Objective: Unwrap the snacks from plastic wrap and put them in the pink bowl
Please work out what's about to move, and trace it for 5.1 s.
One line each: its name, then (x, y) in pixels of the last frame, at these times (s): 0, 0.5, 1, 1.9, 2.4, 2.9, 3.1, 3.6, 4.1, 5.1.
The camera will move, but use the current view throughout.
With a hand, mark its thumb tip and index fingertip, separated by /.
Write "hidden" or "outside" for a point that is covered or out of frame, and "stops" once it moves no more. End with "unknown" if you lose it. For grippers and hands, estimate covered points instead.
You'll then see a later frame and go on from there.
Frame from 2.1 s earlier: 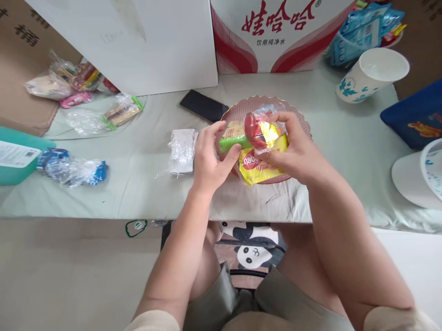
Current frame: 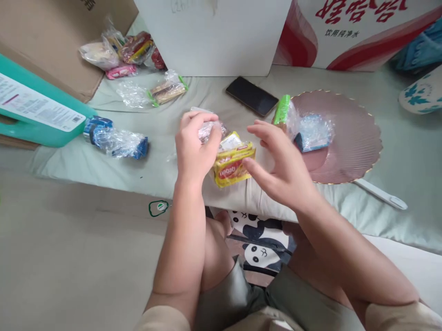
yellow wafer packets: (233, 169) (233, 169) (233, 169) (233, 169) (233, 169) (233, 169) (233, 169) (233, 169) (233, 169) (247, 152)
wrapped green-edged cracker bundle: (285, 117) (285, 117) (285, 120) (234, 142) stops
wrapped light blue snack bundle: (314, 133) (314, 133) (314, 133) (314, 133) (314, 133) (308, 135) (319, 126) (208, 99) (190, 168) (190, 165)
left hand: (216, 126)/(220, 122) (240, 132)/(245, 132) (240, 129)/(245, 131) (218, 123)/(214, 119) (246, 120)/(241, 121) (310, 130)/(319, 132) (310, 131)/(314, 128) (218, 104)/(203, 104) (185, 168)/(181, 156) (250, 162)/(246, 141)
right hand: (244, 161)/(242, 131) (307, 141)/(316, 114) (279, 142)/(289, 110) (245, 157)/(220, 145) (331, 125)/(321, 113) (297, 146)/(301, 132) (313, 132)/(317, 123) (287, 150)/(278, 128) (269, 180)/(260, 164) (331, 181)/(327, 180)

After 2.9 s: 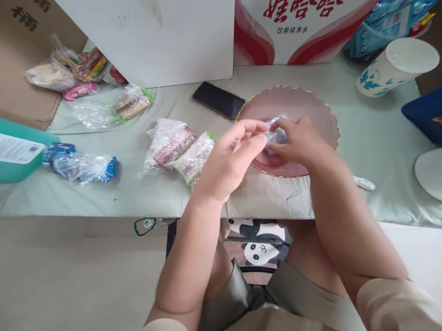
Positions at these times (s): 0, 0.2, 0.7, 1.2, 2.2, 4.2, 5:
yellow wafer packets: (219, 181) (219, 181) (219, 181) (219, 181) (220, 158) (218, 163) (218, 163)
wrapped light blue snack bundle: (276, 132) (282, 124) (147, 120) (162, 185) stops
white paper cup with teal print: hidden hidden hidden hidden hidden (418, 125) (331, 121)
left hand: (261, 135)/(270, 135) (264, 135)/(268, 131) (159, 123)/(150, 123) (157, 185)/(151, 173) (223, 168)/(215, 148) (266, 151)/(265, 137) (289, 146)/(290, 152)
right hand: (268, 145)/(270, 130) (278, 131)/(280, 121) (240, 158)/(228, 137) (225, 192)/(218, 175) (300, 176)/(298, 176) outside (369, 159)/(360, 166)

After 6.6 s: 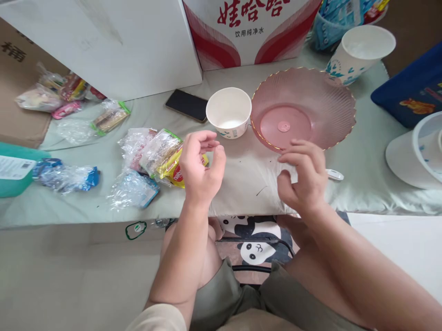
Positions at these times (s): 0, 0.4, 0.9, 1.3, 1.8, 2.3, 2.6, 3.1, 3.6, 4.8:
yellow wafer packets: (180, 171) (191, 161) (202, 165) (201, 158) (217, 169) (233, 175) (241, 174) (245, 172) (239, 162) (227, 167)
white utility knife: (333, 174) (333, 174) (333, 174) (333, 174) (285, 171) (256, 204) (259, 197) (263, 180) (266, 179) (272, 169)
left hand: (220, 146)/(215, 137) (193, 168)/(183, 154) (207, 175)/(204, 157) (192, 155)/(198, 141) (191, 147)/(233, 150) (221, 159)/(240, 153) (229, 167)/(227, 144) (250, 199)/(252, 170) (237, 171)/(237, 166) (226, 165)/(212, 147)
right hand: (285, 173)/(276, 163) (249, 181)/(237, 177) (244, 183)/(231, 180) (282, 177)/(277, 179) (290, 178)/(289, 177) (246, 200)/(241, 197) (252, 193)/(249, 197) (257, 182)/(264, 192) (264, 175)/(257, 187) (279, 172)/(278, 171)

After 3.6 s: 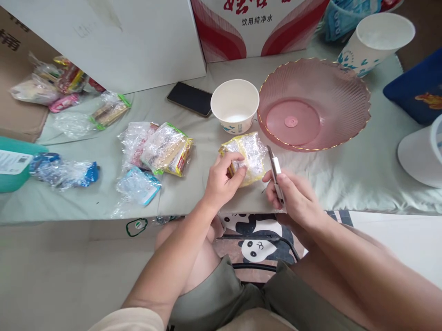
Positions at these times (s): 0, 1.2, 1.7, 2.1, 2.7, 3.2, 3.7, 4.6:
yellow wafer packets: (245, 158) (232, 164) (242, 176) (249, 170) (250, 176) (243, 177) stops
clear plastic wrap sheet: hidden hidden (218, 157) (243, 169) (250, 181) (250, 174) (232, 173) (249, 196)
white utility knife: (276, 175) (279, 165) (315, 181) stops
left hand: (243, 167)/(243, 162) (231, 161)/(216, 142) (221, 156)/(217, 170) (204, 155)/(203, 165) (230, 183)/(229, 173) (214, 148)/(213, 152) (209, 135)/(208, 142) (238, 192)/(236, 168)
right hand: (273, 171)/(264, 184) (286, 169)/(284, 168) (263, 187)/(252, 178) (302, 178)/(295, 184) (273, 188)/(270, 180) (285, 180)/(273, 179) (257, 191)/(256, 196) (273, 183)/(264, 172)

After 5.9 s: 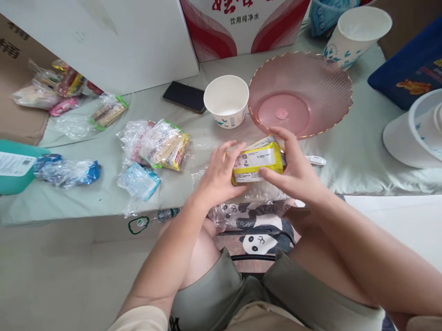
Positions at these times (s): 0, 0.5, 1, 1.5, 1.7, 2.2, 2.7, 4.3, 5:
yellow wafer packets: (257, 162) (337, 81) (291, 107) stops
clear plastic wrap sheet: (245, 188) (245, 188) (245, 188) (241, 188) (243, 189) (247, 185) (253, 191) (240, 178) (249, 183)
left hand: (244, 184)/(245, 145) (245, 183)/(247, 149) (245, 184)/(248, 149) (237, 194)/(246, 161) (232, 200)/(239, 180) (229, 226)/(229, 233) (219, 214)/(214, 216) (203, 165)/(199, 166) (207, 185)/(201, 191)
right hand: (259, 169)/(265, 129) (332, 96)/(381, 29) (325, 102)/(308, 84) (256, 188)/(242, 173) (258, 184)/(244, 169) (267, 170)/(256, 151) (277, 174)/(261, 161) (285, 192)/(290, 203) (298, 158)/(297, 170)

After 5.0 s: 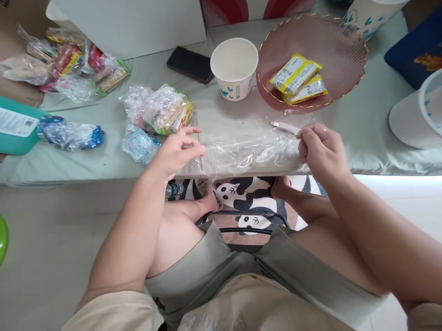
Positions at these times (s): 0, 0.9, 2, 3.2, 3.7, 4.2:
clear plastic wrap sheet: (249, 149) (254, 176) (251, 164) (253, 159) (250, 158) (254, 165)
left hand: (208, 150)/(202, 157) (220, 199)/(218, 203) (213, 160)/(217, 160) (211, 171)/(222, 135) (213, 178)/(220, 134) (226, 184)/(229, 133)
right hand: (300, 128)/(297, 141) (294, 153)/(288, 154) (292, 144)/(290, 154) (295, 138)/(302, 123) (264, 174)/(252, 151) (250, 176)/(239, 157)

